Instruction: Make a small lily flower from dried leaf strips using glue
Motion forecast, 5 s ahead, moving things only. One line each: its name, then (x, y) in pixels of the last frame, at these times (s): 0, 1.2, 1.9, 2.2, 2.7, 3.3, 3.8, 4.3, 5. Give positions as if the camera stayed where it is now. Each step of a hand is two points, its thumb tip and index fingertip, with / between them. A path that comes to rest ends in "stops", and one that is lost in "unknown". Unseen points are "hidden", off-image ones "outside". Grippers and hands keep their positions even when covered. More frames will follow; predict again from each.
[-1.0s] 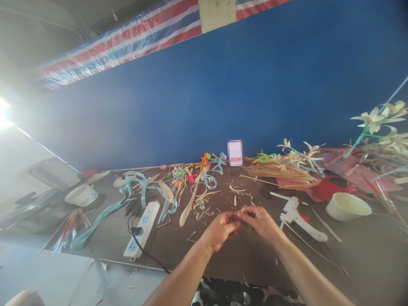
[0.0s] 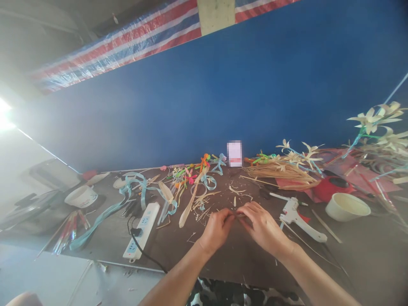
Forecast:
thin dried leaf strip: (235, 214) (236, 217) (239, 216) stops
left hand: (233, 217)/(236, 223) (236, 220)/(238, 222) (236, 218)/(241, 222) (237, 215)/(239, 222) (242, 222)/(245, 223) (238, 216)/(240, 219) (236, 213)/(238, 222) stops
right hand: (243, 218)/(238, 217) (242, 220)/(241, 222) (243, 216)/(243, 225) (245, 217)/(242, 220) (249, 217)/(251, 228) (247, 215)/(244, 219) (245, 219)/(245, 219) (245, 217)/(246, 224) (247, 216)/(245, 221)

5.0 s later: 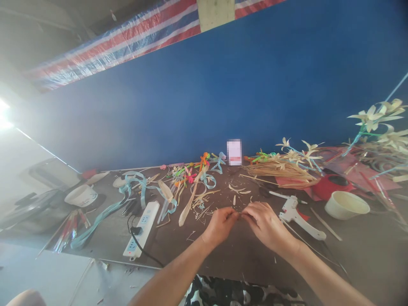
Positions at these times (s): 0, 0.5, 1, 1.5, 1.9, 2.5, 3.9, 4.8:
left hand: (237, 213)/(240, 221) (236, 212)/(238, 221) (238, 219)/(242, 220) (234, 222)/(236, 222) (237, 220)/(238, 218) (238, 222)/(238, 223) (237, 219)/(236, 220) (236, 219)/(235, 221)

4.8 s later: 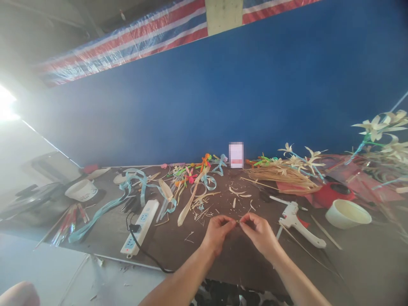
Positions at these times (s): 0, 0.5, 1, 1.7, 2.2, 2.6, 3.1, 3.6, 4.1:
thin dried leaf strip: (238, 222) (241, 228) (242, 226) (239, 227) (236, 223) (235, 224) (236, 228) (234, 227) (235, 230)
left hand: (235, 221)/(235, 224) (240, 231)/(242, 227) (239, 232)/(240, 227) (235, 227)/(236, 227) (228, 220)/(227, 222) (231, 222)/(231, 224) (234, 227)/(233, 227) (229, 224)/(230, 227) (231, 227)/(231, 230)
right hand: (242, 222)/(242, 226) (244, 228)/(245, 235) (245, 230)/(242, 226) (243, 228)/(245, 234) (245, 227)/(247, 230) (243, 230)/(240, 218) (242, 230)/(239, 230) (245, 231)/(241, 227) (242, 232)/(240, 233)

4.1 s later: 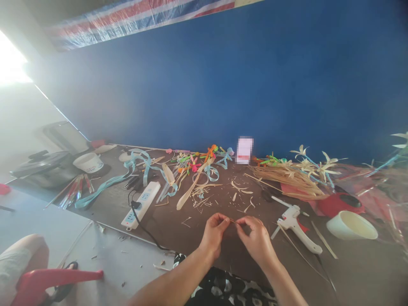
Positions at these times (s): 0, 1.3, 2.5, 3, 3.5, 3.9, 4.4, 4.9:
thin dried leaf strip: (233, 222) (240, 224) (238, 225) (239, 225) (242, 228) (240, 225) (239, 223) (237, 222)
left hand: (230, 218)/(229, 221) (237, 223)/(241, 224) (236, 222)/(235, 224) (240, 229)/(241, 232) (243, 231)/(242, 234) (241, 224)/(239, 231) (240, 227)/(241, 231) (238, 225)/(239, 228)
right hand: (240, 225)/(237, 225) (243, 226)/(242, 229) (245, 225)/(243, 225) (244, 228)/(241, 229) (246, 225)/(246, 230) (244, 225)/(240, 222) stops

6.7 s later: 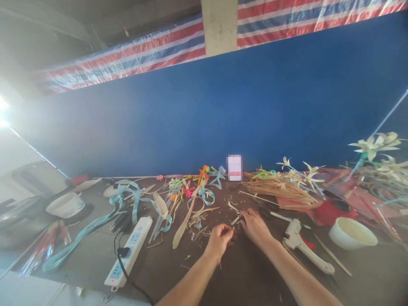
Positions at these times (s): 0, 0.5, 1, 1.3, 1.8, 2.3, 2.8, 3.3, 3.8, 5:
thin dried leaf strip: (232, 229) (223, 205) (225, 221) (225, 220) (224, 219) (225, 220) (227, 220) hidden hidden hidden
small pale leaf petal: (235, 221) hidden hidden hidden hidden (227, 208) (226, 210) (224, 210) stops
left hand: (234, 230)/(234, 232) (225, 201)/(225, 202) (224, 215)/(225, 216) (224, 215)/(224, 215) (223, 214)/(223, 214) (224, 215)/(224, 214) (227, 215)/(226, 211) (226, 216)/(226, 214) (224, 216)/(223, 216) (226, 218)/(227, 217)
right hand: (245, 220)/(242, 219) (240, 199)/(239, 200) (232, 204)/(231, 205) (233, 204)/(232, 205) (235, 205)/(233, 207) (230, 212)/(229, 214) (228, 213)/(227, 216) (229, 215)/(227, 218) (226, 219)/(225, 218) (226, 219)/(226, 220)

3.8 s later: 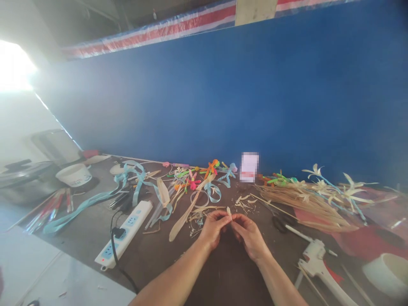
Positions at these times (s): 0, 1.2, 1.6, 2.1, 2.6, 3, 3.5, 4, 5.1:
small pale leaf petal: (229, 212) (230, 213) (231, 212) (233, 219) (235, 220) (235, 222) (235, 222) (235, 219) (236, 218)
left hand: (231, 218)/(229, 217) (233, 220)/(234, 219) (232, 218)/(234, 219) (233, 222)/(236, 221) (234, 224)/(236, 222) (234, 226)/(237, 225) (234, 227)/(237, 224) (234, 226)/(237, 223) (237, 224)/(238, 225)
right hand: (232, 221)/(231, 220) (233, 222)/(233, 223) (232, 222)/(232, 222) (238, 222)/(234, 217) (239, 222)/(238, 222) stops

